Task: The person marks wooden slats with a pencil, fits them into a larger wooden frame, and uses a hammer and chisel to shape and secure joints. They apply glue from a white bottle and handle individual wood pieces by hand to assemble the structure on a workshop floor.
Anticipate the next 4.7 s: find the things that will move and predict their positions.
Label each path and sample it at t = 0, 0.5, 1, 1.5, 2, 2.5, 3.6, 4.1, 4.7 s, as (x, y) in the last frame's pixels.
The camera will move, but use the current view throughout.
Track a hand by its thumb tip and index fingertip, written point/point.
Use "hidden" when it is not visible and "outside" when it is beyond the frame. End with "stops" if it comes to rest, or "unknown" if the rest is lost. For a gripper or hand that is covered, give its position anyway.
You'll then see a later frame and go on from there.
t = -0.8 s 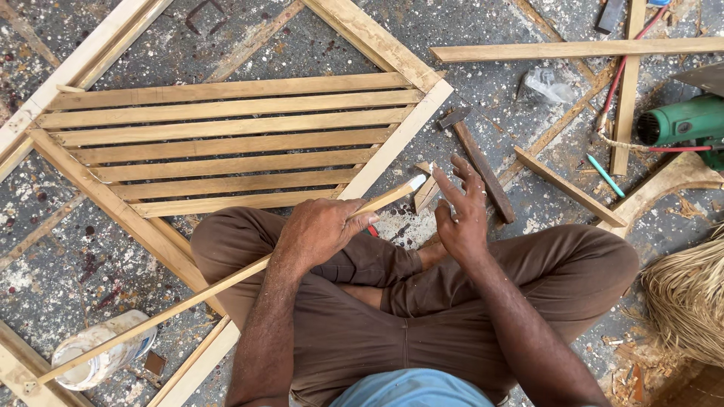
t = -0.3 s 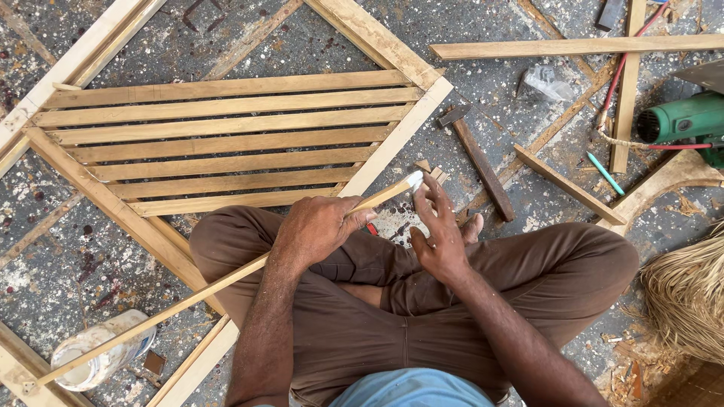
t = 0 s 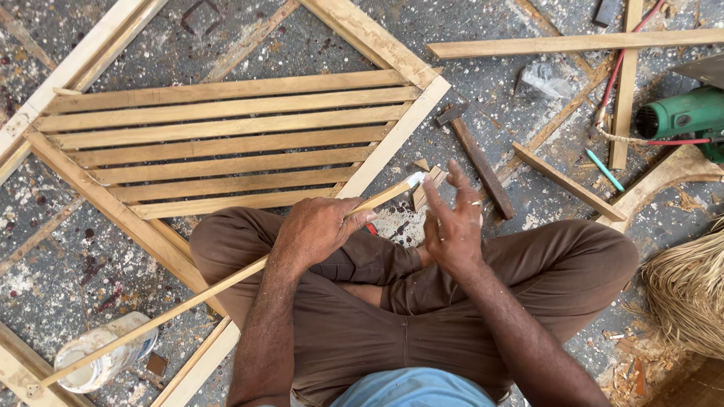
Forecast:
long wooden slat with mitered ends: (234, 278) (235, 277) (284, 241) (297, 219) (311, 168) (313, 153) (308, 137) (307, 140) (313, 134)
white glue bottle: (106, 352) (106, 352) (106, 352) (106, 352) (106, 352) (99, 348) (161, 290) (200, 276) (206, 274)
left hand: (371, 218)/(360, 210) (381, 215)/(370, 197) (432, 190)/(428, 180) (430, 153)/(423, 144) (229, 340)/(196, 349) (145, 321)/(58, 396) (215, 290)/(179, 288) (236, 291)/(227, 268) (256, 289)/(242, 265)
right hand: (436, 212)/(428, 178) (442, 210)/(441, 178) (385, 198)/(371, 158) (316, 218)/(263, 192) (336, 141)/(286, 119) (335, 150)/(285, 118) (286, 256)/(287, 248) (267, 287)/(260, 272) (278, 271)/(268, 255)

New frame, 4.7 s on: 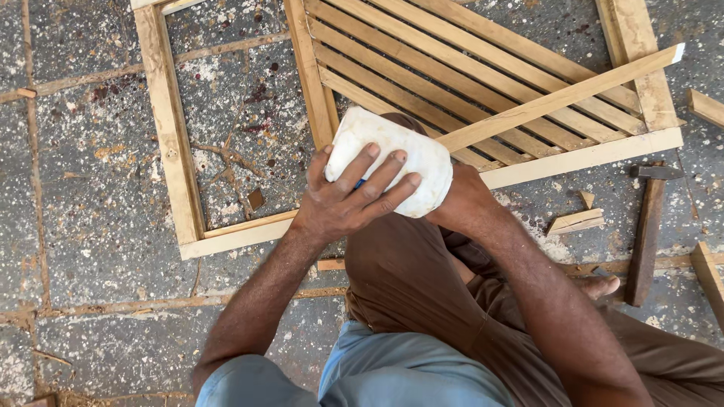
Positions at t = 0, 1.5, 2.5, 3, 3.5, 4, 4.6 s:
long wooden slat with mitered ends: (541, 107) (502, 119) (443, 28) (426, 41) (418, 38) (416, 39) (421, 32)
white glue bottle: (388, 163) (259, 180) stops
left hand: (404, 203)/(417, 177) (292, 190)/(257, 188) (519, 119)/(494, 73) (508, 121)/(484, 80) (503, 121)/(481, 85) (502, 120)/(481, 85) (490, 135)/(472, 102)
right hand: (410, 203)/(410, 184) (435, 165)/(413, 127) (545, 249)/(600, 208) (543, 243)/(546, 199) (564, 250)/(558, 222) (576, 234)/(546, 228) (609, 199)/(559, 185)

